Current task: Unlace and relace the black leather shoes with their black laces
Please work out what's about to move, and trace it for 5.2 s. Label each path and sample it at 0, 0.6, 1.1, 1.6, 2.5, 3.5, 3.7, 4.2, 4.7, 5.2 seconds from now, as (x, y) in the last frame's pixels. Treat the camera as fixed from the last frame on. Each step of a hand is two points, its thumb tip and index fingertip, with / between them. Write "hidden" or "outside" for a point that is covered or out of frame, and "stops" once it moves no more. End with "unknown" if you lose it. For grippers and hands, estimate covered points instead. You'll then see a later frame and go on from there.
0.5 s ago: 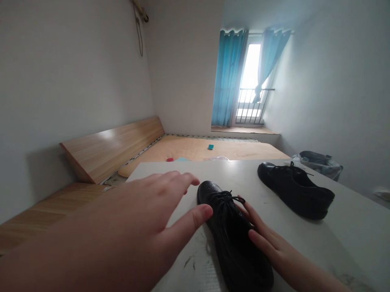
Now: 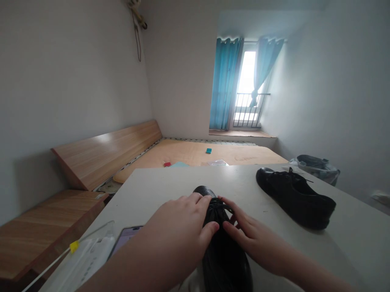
black leather shoe: (224, 247) (226, 237) (228, 237) (229, 238) (235, 252) (248, 266) (251, 269) (251, 281) (254, 279) (253, 277)
black shoelace: (218, 207) (225, 205) (223, 204) (245, 206) (235, 227) (235, 224) (234, 220) (259, 229) (232, 223) (244, 223)
left hand: (215, 220)/(213, 205) (209, 221)/(216, 212) (214, 222)/(218, 211) (217, 224)/(219, 212) (218, 221)/(227, 221) (223, 220)/(223, 231) (228, 220)/(227, 232) (252, 191)/(249, 233) (229, 223)/(227, 227) (232, 227)/(228, 228)
right hand: (225, 219)/(219, 198) (225, 212)/(219, 207) (226, 204)/(225, 211) (265, 181)/(260, 184) (237, 243)/(229, 227) (252, 205)/(238, 214) (235, 222)/(231, 222) (236, 223)/(237, 226) (234, 213)/(234, 214) (256, 204)/(266, 222)

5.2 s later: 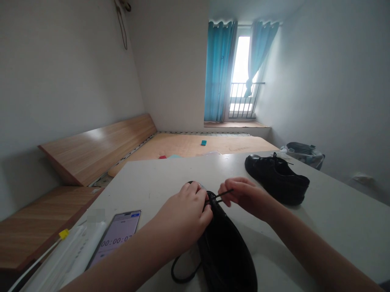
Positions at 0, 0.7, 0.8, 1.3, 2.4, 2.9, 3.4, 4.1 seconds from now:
black leather shoe: (224, 242) (224, 249) (225, 249) (224, 250) (224, 251) (225, 248) (227, 241) (219, 224)
black shoelace: (217, 198) (209, 202) (209, 199) (207, 195) (228, 191) (229, 221) (212, 187) (219, 195)
left hand: (209, 204)/(207, 205) (209, 202)/(216, 203) (212, 196)/(221, 195) (201, 180)/(213, 174) (205, 209)/(211, 195) (205, 207)/(215, 196) (210, 189)/(231, 176) (188, 192)/(182, 211)
right hand: (228, 181)/(238, 196) (216, 192)/(212, 195) (214, 198)/(210, 197) (212, 196)/(215, 200) (250, 162)/(259, 178) (248, 219)/(249, 245) (225, 182)/(229, 190) (219, 191)/(231, 203)

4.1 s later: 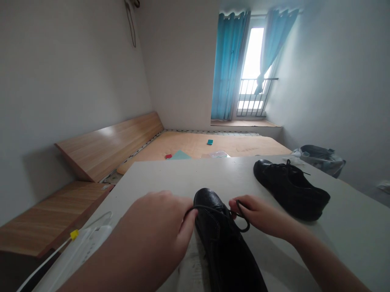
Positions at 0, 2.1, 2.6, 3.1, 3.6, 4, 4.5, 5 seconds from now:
black leather shoe: (225, 243) (217, 200) (216, 237) (211, 237) (211, 239) (212, 240) (213, 243) (221, 233)
black shoelace: (227, 213) (250, 208) (235, 217) (234, 220) (231, 221) (231, 222) (231, 222) (232, 212)
left hand: (193, 210)/(186, 231) (237, 235)/(258, 222) (203, 252)/(200, 271) (195, 290)/(201, 252) (187, 282)/(202, 239) (194, 256)/(199, 259) (197, 253)/(198, 262) (180, 191)/(178, 203)
right hand: (227, 206)/(239, 219) (237, 212)/(226, 206) (225, 211)/(216, 213) (224, 213)/(216, 219) (224, 216)/(215, 221) (223, 216)/(213, 218) (224, 216)/(213, 219) (225, 203)/(221, 205)

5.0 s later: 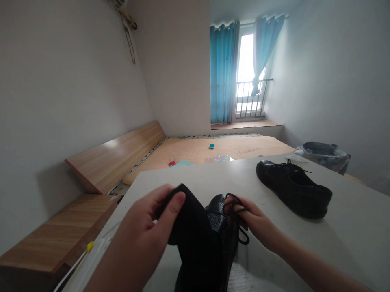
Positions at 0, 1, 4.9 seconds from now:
black leather shoe: (225, 235) (230, 246) (152, 170)
black shoelace: (235, 214) (277, 183) (168, 161)
black insole: (194, 234) (221, 216) (148, 162)
left hand: (185, 197)/(184, 208) (221, 275)/(222, 232) unknown
right hand: (228, 206)/(224, 208) (272, 168)/(274, 171) (170, 170)/(171, 166)

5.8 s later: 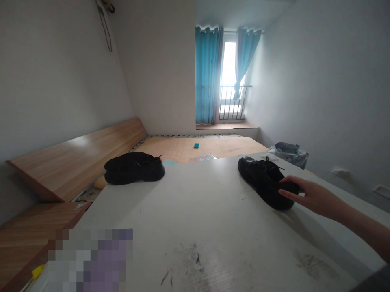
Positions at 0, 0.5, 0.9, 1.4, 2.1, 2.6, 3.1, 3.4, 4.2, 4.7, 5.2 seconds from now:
black leather shoe: (268, 182) (232, 222) (196, 251) (197, 239) (197, 241) (194, 239) (196, 235) (192, 240) (194, 249) (192, 241) (196, 244)
black shoelace: (267, 165) (267, 165) (267, 165) (267, 165) (206, 203) (205, 203) (197, 200) (214, 214) (214, 217) (212, 206) (221, 216)
right hand: (279, 189)/(279, 184) (246, 249)/(243, 237) (205, 252)/(208, 236) (204, 218)/(193, 206) (211, 191)/(201, 200) (210, 191)/(202, 202) (220, 178)/(216, 191) (219, 196)/(219, 217) (210, 200)/(208, 209) (215, 194)/(220, 211) (209, 190)/(208, 206)

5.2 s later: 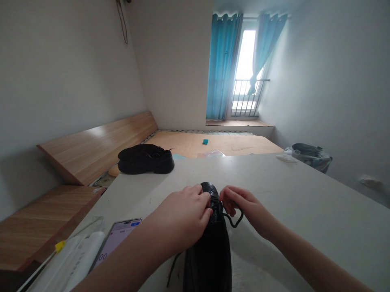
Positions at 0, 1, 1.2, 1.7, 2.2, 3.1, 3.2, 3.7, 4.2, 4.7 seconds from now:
black leather shoe: (208, 242) (207, 246) (208, 245) (207, 244) (206, 249) (207, 250) (205, 250) (204, 250) (202, 257) (208, 252)
black shoelace: (230, 214) (220, 214) (219, 211) (225, 201) (213, 201) (223, 212) (222, 204) (227, 211) (225, 190) (218, 185)
left hand: (211, 208)/(208, 213) (208, 205)/(214, 211) (204, 213)/(212, 213) (202, 210)/(206, 216) (205, 209)/(217, 180) (214, 190)/(226, 175) (208, 194)/(222, 178) (210, 209)/(216, 214) (215, 186)/(209, 205) (212, 177)/(217, 178)
right hand: (224, 187)/(222, 204) (218, 207)/(214, 205) (218, 201)/(219, 212) (243, 178)/(248, 191) (220, 201)/(230, 215) (222, 202)/(221, 204) (228, 201)/(225, 202) (237, 198)/(238, 205) (239, 180)/(236, 195) (217, 198)/(215, 202)

